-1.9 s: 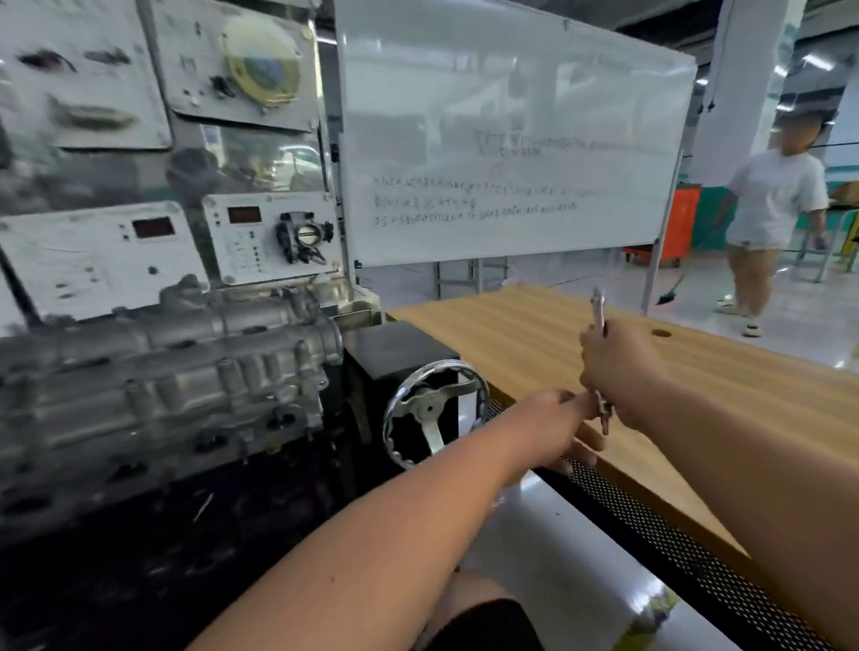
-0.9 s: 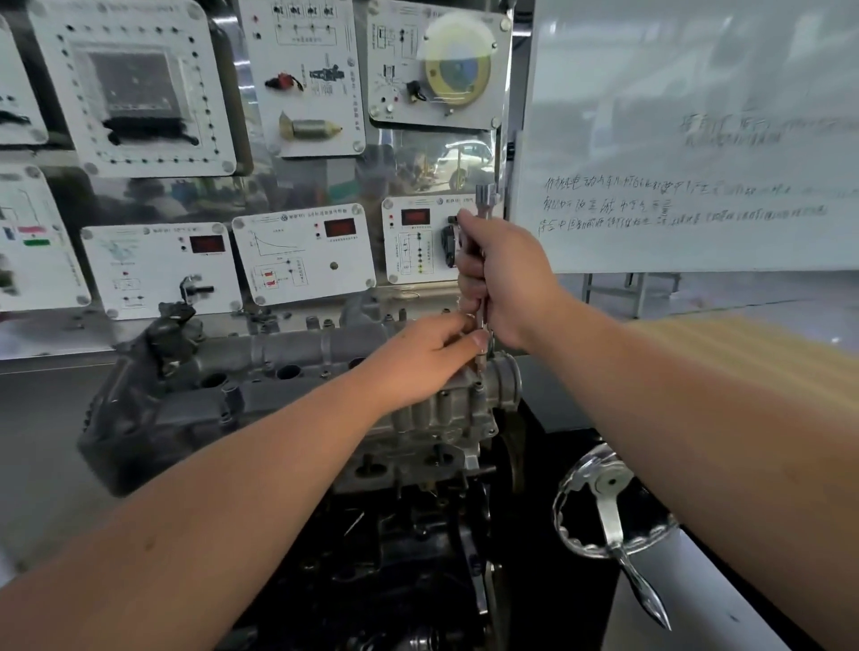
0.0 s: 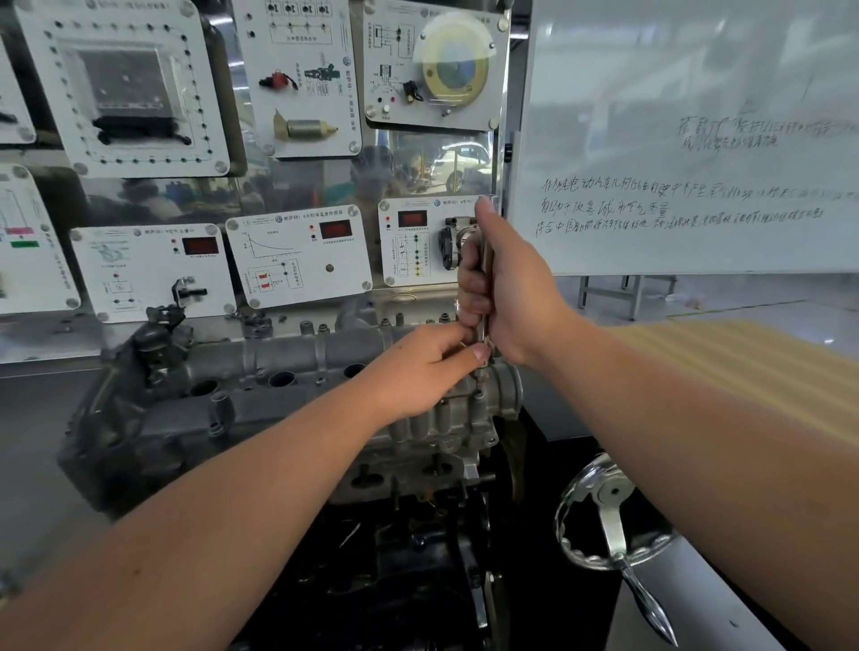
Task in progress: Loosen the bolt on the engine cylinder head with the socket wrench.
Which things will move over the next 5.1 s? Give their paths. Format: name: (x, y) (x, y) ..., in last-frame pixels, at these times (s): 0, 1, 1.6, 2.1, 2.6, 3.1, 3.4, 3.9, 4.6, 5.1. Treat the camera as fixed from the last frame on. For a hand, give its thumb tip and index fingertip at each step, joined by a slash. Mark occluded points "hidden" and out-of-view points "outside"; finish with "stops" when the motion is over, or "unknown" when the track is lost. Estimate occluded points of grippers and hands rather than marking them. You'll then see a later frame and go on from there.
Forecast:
metal socket wrench extension bar: (485, 279) (453, 236) stops
left hand: (483, 347)/(466, 370) (448, 282)/(444, 299) (442, 289)/(446, 294) (446, 282)/(459, 271) (444, 284)/(452, 286) (448, 281)/(455, 288) (447, 284)/(452, 287) (444, 285)/(453, 287) (444, 285)/(458, 271) (444, 285)/(454, 287)
right hand: (478, 203)/(474, 263) (462, 165)/(448, 221) (438, 222)/(433, 243) (436, 231)/(446, 215) (439, 236)/(440, 229) (446, 237)/(444, 248) (437, 241)/(446, 231) (434, 241)/(449, 221) (430, 243)/(445, 223) (437, 238)/(451, 222)

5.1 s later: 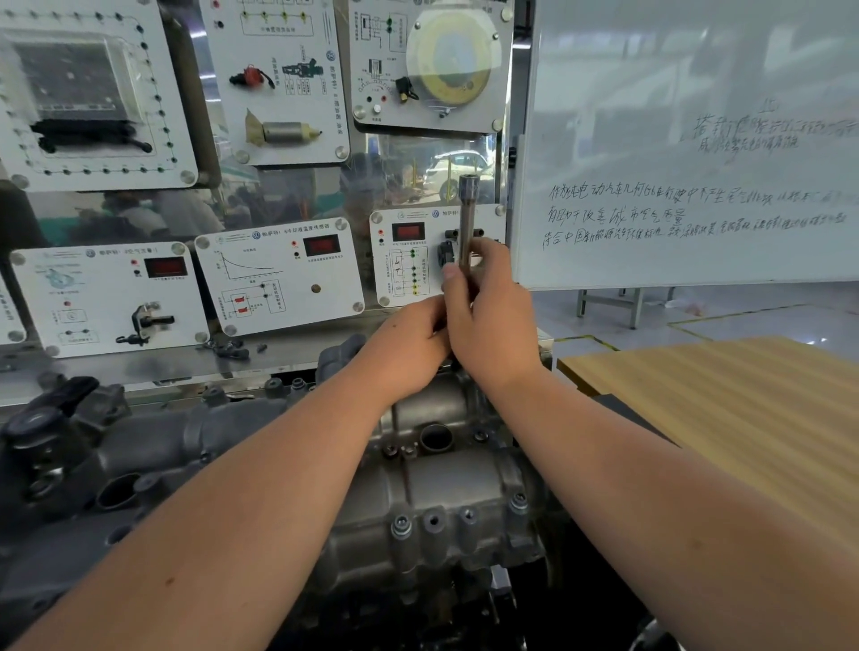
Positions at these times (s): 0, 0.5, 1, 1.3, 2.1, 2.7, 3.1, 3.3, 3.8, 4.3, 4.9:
left hand: (457, 320)/(471, 324) (452, 324)/(471, 317) (454, 323)/(467, 313) (455, 321)/(470, 313) (450, 324)/(464, 315) (453, 320)/(471, 309) (453, 320)/(471, 312) (460, 315)/(476, 307) (455, 316)/(472, 295) (455, 323)/(471, 302) (456, 320)/(472, 294)
right hand: (448, 261)/(464, 239) (446, 264)/(457, 261) (450, 264)/(456, 256) (444, 265)/(457, 250) (444, 265)/(456, 258) (443, 265)/(452, 267) (442, 263)/(458, 257) (451, 261)/(452, 280) (446, 262)/(457, 264) (442, 264)/(456, 261) (451, 264)/(456, 269)

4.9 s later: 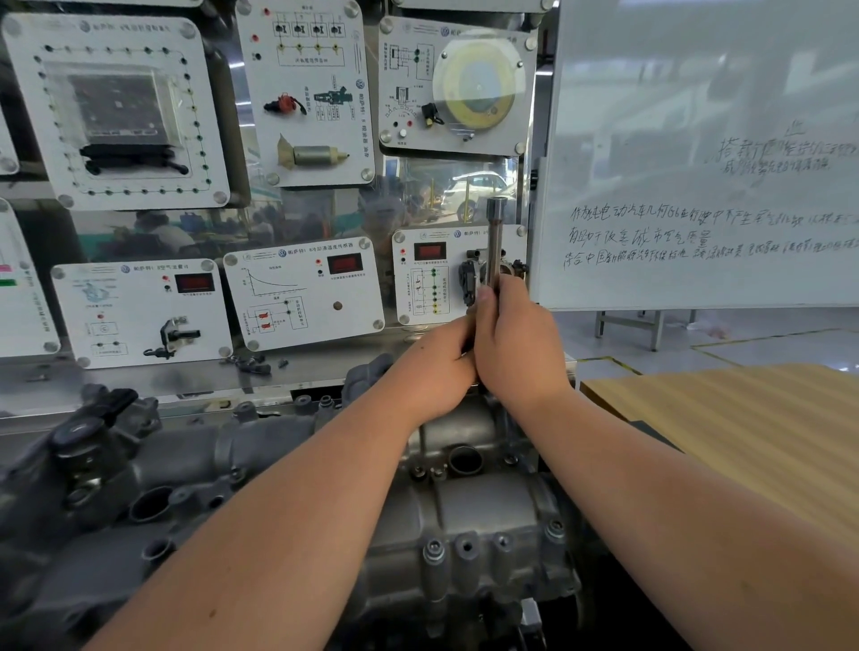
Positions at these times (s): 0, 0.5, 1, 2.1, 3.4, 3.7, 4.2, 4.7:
right hand: (482, 286)/(485, 290) (481, 285)/(484, 307) (481, 286)/(484, 309) (480, 286)/(485, 309) (472, 285)/(477, 290) (481, 285)/(486, 314) stops

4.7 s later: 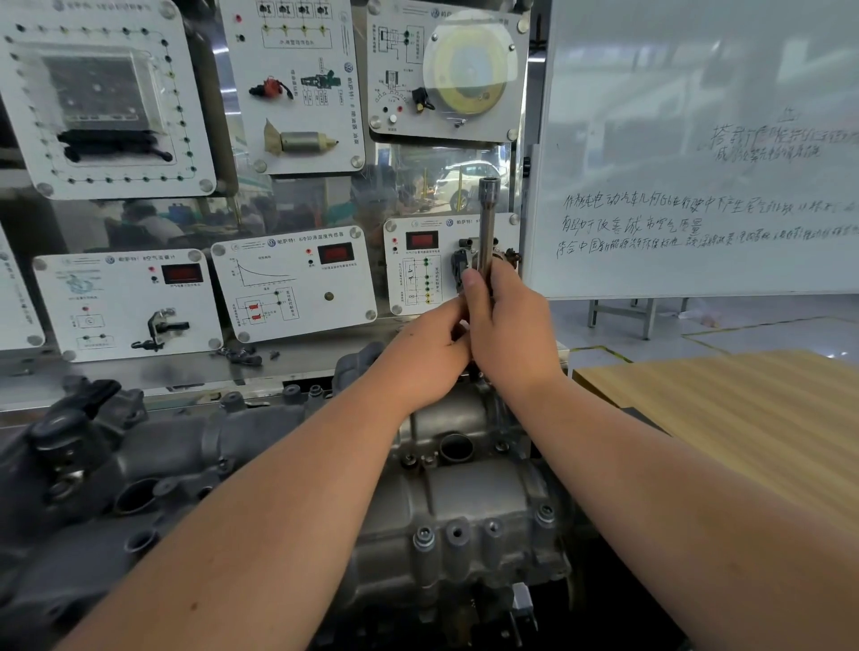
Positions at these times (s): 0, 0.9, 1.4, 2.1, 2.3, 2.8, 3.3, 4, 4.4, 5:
right hand: (469, 269)/(477, 297) (461, 270)/(472, 255) (464, 271)/(472, 259) (469, 270)/(473, 288) (473, 271)/(473, 290) (472, 271)/(471, 288) (465, 271)/(467, 273) (474, 270)/(474, 290) (464, 274)/(464, 279) (474, 270)/(481, 295)

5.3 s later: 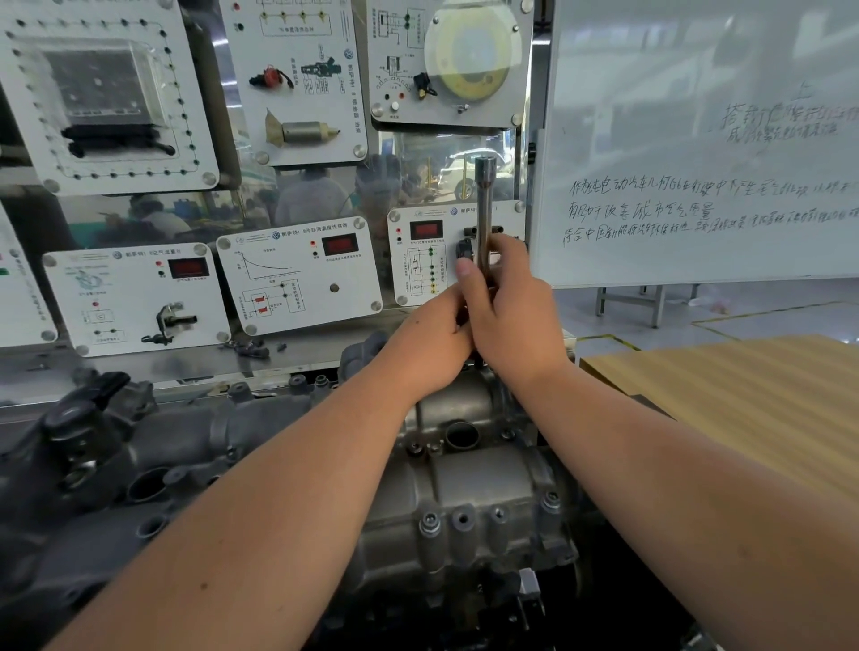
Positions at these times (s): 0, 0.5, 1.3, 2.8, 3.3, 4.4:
right hand: (463, 259)/(477, 240) (466, 258)/(474, 250) (479, 257)/(483, 284) (475, 256)/(476, 271) (470, 256)/(474, 258) (471, 258)/(478, 278)

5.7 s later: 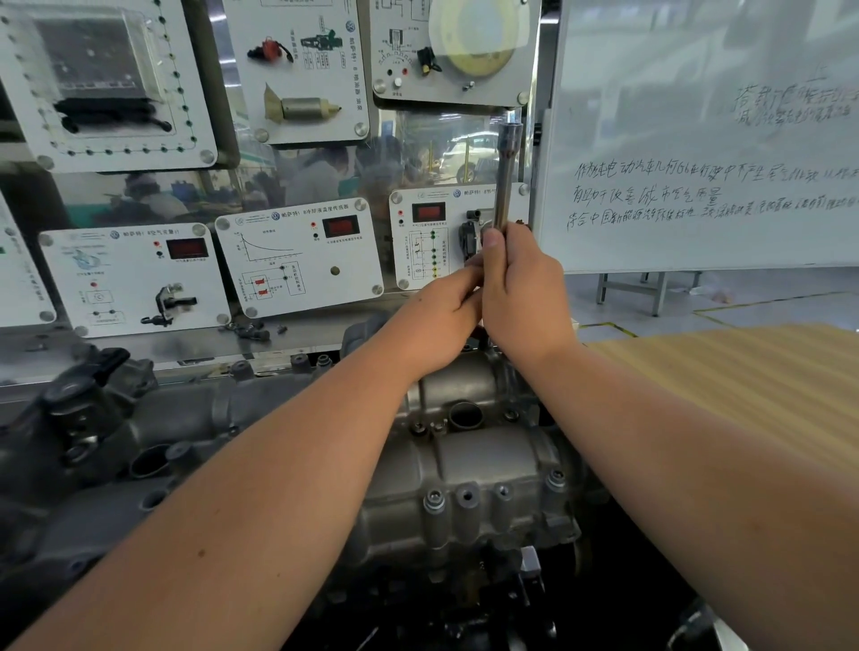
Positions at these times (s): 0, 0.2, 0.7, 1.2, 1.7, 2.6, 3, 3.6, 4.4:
left hand: (489, 280)/(503, 257) (486, 286)/(503, 265) (485, 288)/(502, 267) (485, 286)/(499, 262) (484, 287)/(497, 276) (488, 286)/(501, 255) stops
right hand: (492, 232)/(489, 260) (476, 233)/(483, 226) (473, 234)/(485, 224) (477, 232)/(482, 231) (475, 234)/(480, 236) (484, 232)/(479, 250) (488, 232)/(483, 259) (482, 233)/(478, 246) (484, 234)/(487, 261)

